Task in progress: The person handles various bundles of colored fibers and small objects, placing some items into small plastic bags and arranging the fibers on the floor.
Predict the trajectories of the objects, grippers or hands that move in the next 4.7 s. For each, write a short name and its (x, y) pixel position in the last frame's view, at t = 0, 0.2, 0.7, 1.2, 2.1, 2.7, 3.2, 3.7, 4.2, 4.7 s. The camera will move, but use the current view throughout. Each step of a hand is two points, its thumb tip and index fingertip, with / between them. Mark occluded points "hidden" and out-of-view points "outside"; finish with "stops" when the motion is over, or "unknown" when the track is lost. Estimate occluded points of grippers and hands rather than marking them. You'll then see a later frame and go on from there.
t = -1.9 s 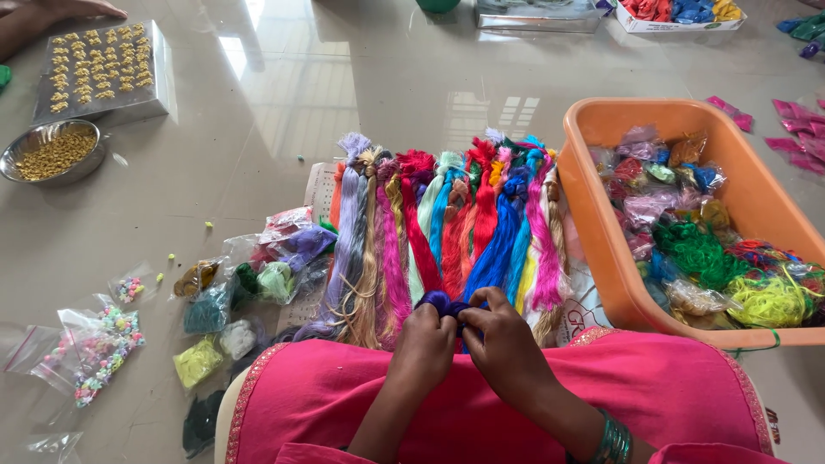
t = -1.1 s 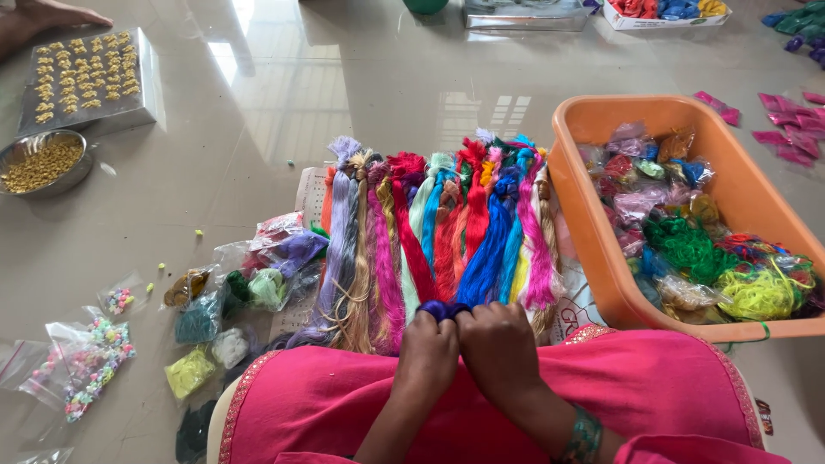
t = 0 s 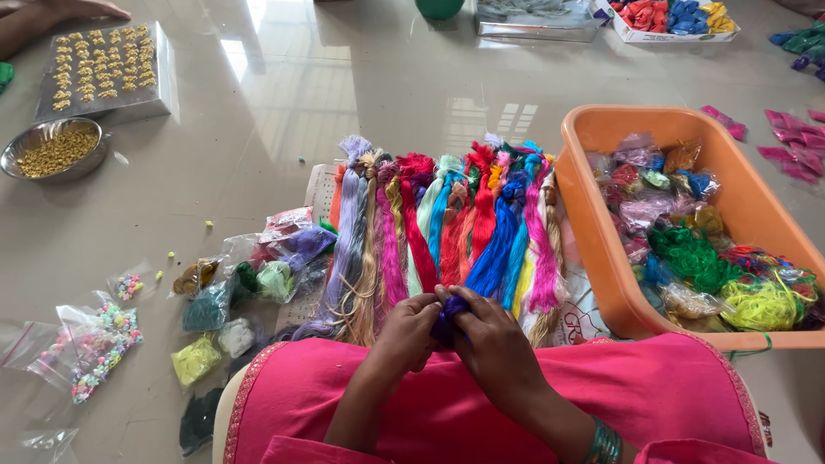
dark purple thread bundle: (450, 316) (454, 324) (461, 320) (456, 301) (478, 307) (478, 296) (475, 305) (520, 301) (536, 296) (459, 280)
left hand: (436, 300)/(451, 303) (443, 310)/(459, 317) (446, 301)/(458, 320) (455, 312)/(452, 308) (457, 315)/(455, 324) (434, 313)/(440, 299) (422, 287)/(426, 284) (436, 329)/(443, 348) (427, 321)/(434, 319) (460, 347)/(436, 282)
right hand: (452, 335)/(446, 300) (449, 340)/(453, 316) (467, 329)/(467, 314) (474, 314)/(470, 308) (516, 283)/(509, 285) (508, 285)/(515, 299) (520, 302)/(506, 300) (570, 284)/(559, 280) (613, 285)/(601, 267) (477, 297)/(444, 270)

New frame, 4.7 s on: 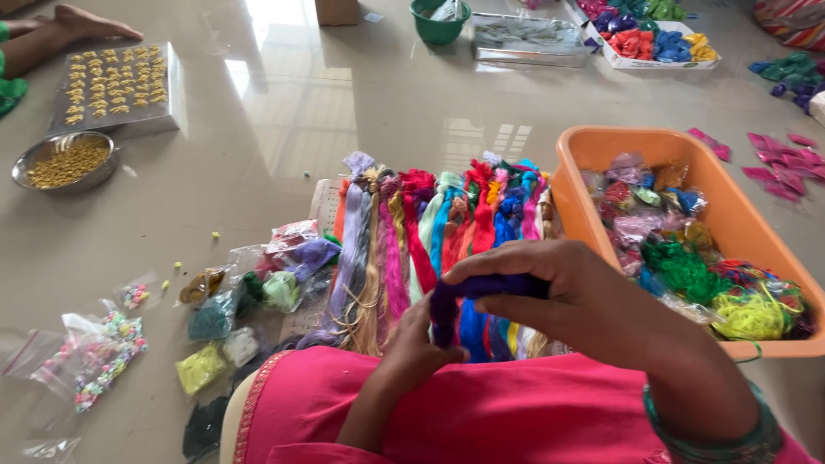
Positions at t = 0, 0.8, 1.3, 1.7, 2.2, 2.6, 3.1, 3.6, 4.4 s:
dark purple thread bundle: (464, 290) (472, 339) (478, 326) (474, 308) (477, 304) (486, 312) (490, 311) (474, 309) (465, 296)
left hand: (463, 357)/(439, 292) (448, 300)/(471, 316) (490, 332)/(491, 347) (474, 308)/(476, 326) (483, 315)/(488, 312) (477, 321)/(477, 320) (474, 311)/(476, 305) (459, 298)/(465, 307) (468, 306)/(477, 293)
right hand: (485, 304)/(453, 279) (522, 386)/(492, 377) (504, 321)/(488, 321) (482, 322)/(473, 331) (489, 317)/(483, 317) (495, 328)/(493, 326) (505, 305)/(490, 308) (489, 309)/(479, 299) (486, 313)/(480, 311)

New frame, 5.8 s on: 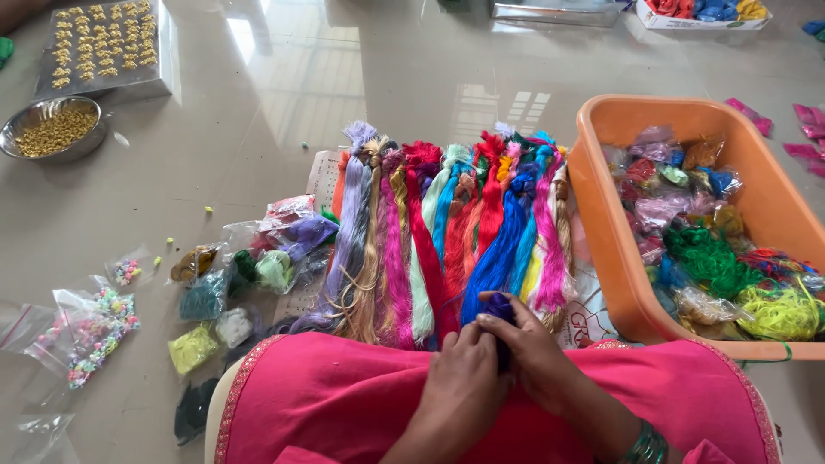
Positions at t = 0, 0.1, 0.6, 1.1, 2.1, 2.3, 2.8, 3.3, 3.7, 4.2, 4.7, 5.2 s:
dark purple thread bundle: (498, 322) (505, 336) (517, 328) (517, 326) (537, 339) (534, 339) (537, 346) (517, 329) (515, 318) (528, 351) (520, 359) (518, 359)
small clear plastic bag: hidden hidden hidden hidden (471, 295) (475, 295) (465, 296) (426, 271) (458, 298) (463, 307) (450, 314) (455, 332)
small clear plastic bag: hidden hidden hidden hidden hidden hidden (478, 311) (475, 333) (445, 331) (405, 328) (364, 325) (364, 325)
left hand: (488, 344)/(474, 330) (371, 334)/(363, 319) unknown
right hand: (487, 312)/(481, 295) (495, 314)/(496, 294) (501, 310)/(501, 287) (496, 313)/(495, 288) (502, 303)/(497, 305) (516, 293)/(508, 296) (508, 305)/(504, 309) (500, 335)/(505, 328) (480, 320)/(490, 275) (497, 302)/(485, 295) (486, 317)/(475, 334) (486, 313)/(479, 332)

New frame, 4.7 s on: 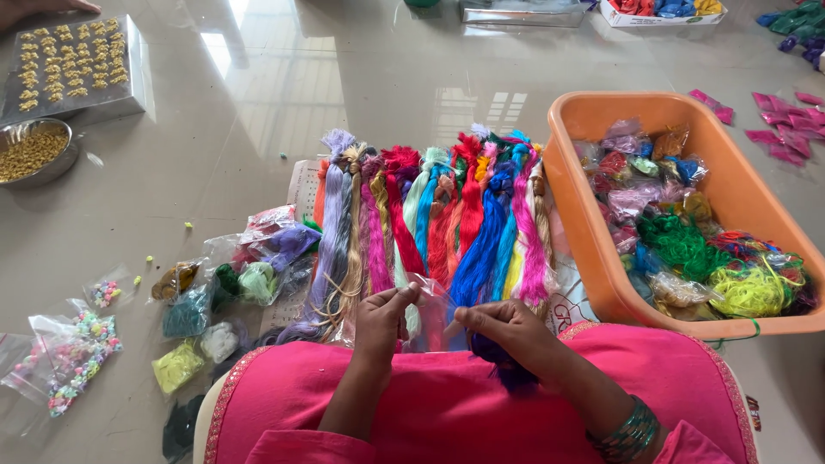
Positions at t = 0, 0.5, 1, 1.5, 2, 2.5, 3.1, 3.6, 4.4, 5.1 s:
dark purple thread bundle: (500, 357) (498, 357) (501, 360) (505, 365) (509, 357) (511, 352) (473, 338) (474, 327) (461, 326) hidden
small clear plastic bag: (429, 317) (436, 334) (437, 338) (452, 323) (466, 302) (476, 299) (459, 296) (465, 303) (456, 311) hidden
left hand: (411, 286)/(421, 299) (426, 297)/(435, 308) (428, 301)/(435, 310) (445, 303)/(432, 308) (447, 315)/(449, 312) (459, 325)/(467, 301) (447, 319)/(450, 297) (454, 327)/(447, 288) (440, 321)/(435, 275) (454, 327)/(460, 293)
right hand: (464, 318)/(455, 335) (464, 314)/(459, 333) (463, 323)/(461, 336) (462, 327)/(462, 344) (476, 310)/(480, 336) (490, 295)/(489, 318) (483, 305)/(463, 294) (468, 326)/(477, 292) (466, 326)/(470, 298) (470, 328)/(461, 309)

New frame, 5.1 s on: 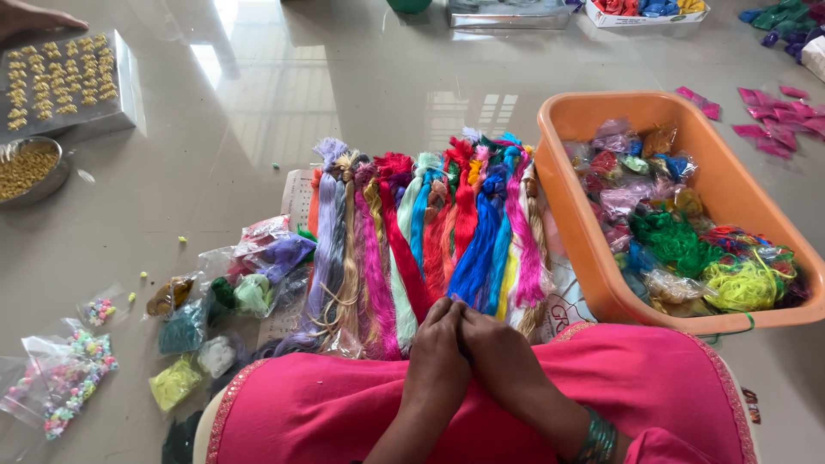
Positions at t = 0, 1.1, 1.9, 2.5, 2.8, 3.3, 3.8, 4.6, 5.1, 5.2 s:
dark purple thread bundle: hidden (463, 340) (440, 319) (437, 313) (436, 315) (440, 316) (428, 310) (428, 321) stops
small clear plastic bag: hidden (463, 327) (440, 316) (437, 309) (436, 311) (440, 314) (427, 308) (428, 320) stops
left hand: (450, 333)/(455, 299) (447, 317)/(461, 308) (443, 322)/(450, 310) (432, 309)/(442, 298) (433, 313)/(440, 300) (434, 308)/(449, 303) (425, 306)/(439, 302) (431, 308)/(443, 301) (417, 297)/(433, 292) (417, 295)/(433, 291)
right hand: (467, 333)/(457, 315) (480, 326)/(458, 319) (467, 334)/(452, 298) (518, 276)/(494, 276) (491, 301)/(471, 307) (466, 314)/(453, 305) (448, 330)/(441, 311) (466, 322)/(451, 302) (451, 342)/(452, 320) (455, 339)/(452, 325)

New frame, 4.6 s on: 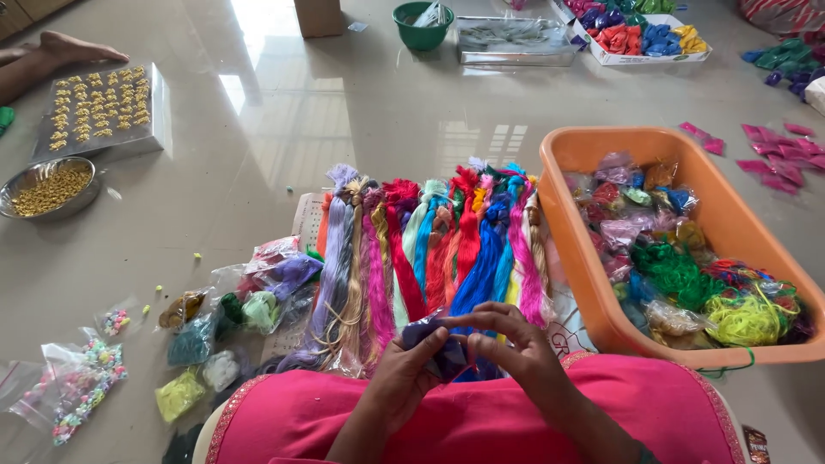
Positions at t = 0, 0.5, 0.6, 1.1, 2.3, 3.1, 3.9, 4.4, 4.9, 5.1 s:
dark purple thread bundle: (433, 343) (428, 340) (427, 342) (460, 339) (455, 338) (459, 339) (459, 352) (355, 319) (162, 385) (173, 377)
small clear plastic bag: (433, 342) (428, 339) (427, 340) (460, 339) (455, 338) (459, 339) (459, 352) (355, 319) (162, 385) (173, 377)
left hand: (437, 330)/(450, 323) (424, 318)/(440, 314) (424, 316)/(440, 313) (436, 333)/(442, 325) (424, 319)/(431, 314) (447, 338)/(453, 331) (447, 335)/(453, 331) (330, 309)/(331, 307) (160, 402)/(156, 393) (188, 389)/(178, 378)
right hand: (471, 346)/(457, 325) (456, 365)/(458, 342) (459, 363)/(457, 348) (493, 337)/(490, 332) (474, 339)/(463, 316) (476, 351)/(478, 320) (475, 348)/(471, 348) (497, 322)/(490, 312) (482, 338)/(477, 333) (484, 339)/(479, 336)

